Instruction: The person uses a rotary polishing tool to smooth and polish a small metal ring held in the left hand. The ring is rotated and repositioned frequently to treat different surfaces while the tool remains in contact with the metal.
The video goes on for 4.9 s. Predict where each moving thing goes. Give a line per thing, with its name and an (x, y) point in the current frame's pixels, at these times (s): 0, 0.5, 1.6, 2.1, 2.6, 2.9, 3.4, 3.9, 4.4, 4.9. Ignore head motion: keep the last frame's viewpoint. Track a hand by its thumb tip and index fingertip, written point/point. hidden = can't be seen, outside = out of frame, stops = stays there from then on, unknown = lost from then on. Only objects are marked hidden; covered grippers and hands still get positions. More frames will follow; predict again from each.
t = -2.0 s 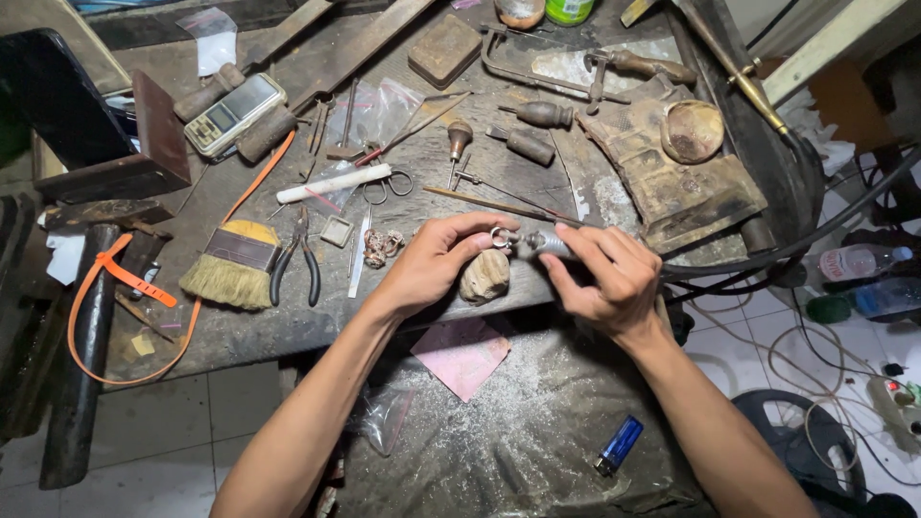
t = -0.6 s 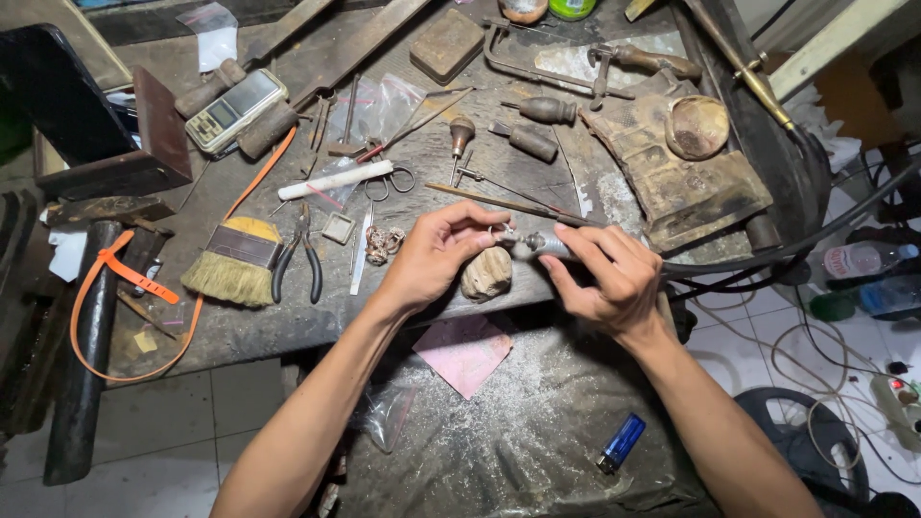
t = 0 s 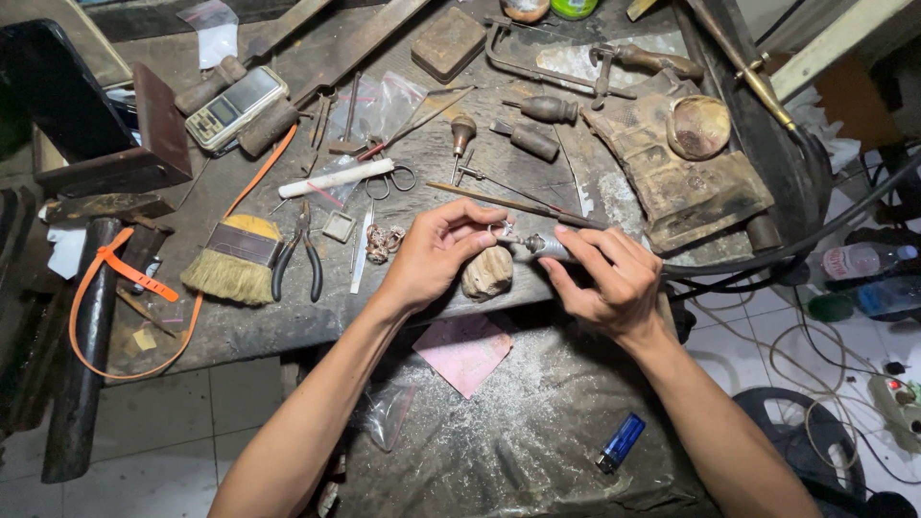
left hand: (495, 237)/(497, 220) (495, 236)/(494, 220) (502, 235)/(497, 200) (513, 237)/(501, 199) (518, 242)/(506, 206) (519, 245)/(506, 210) (515, 244)/(501, 214) stops

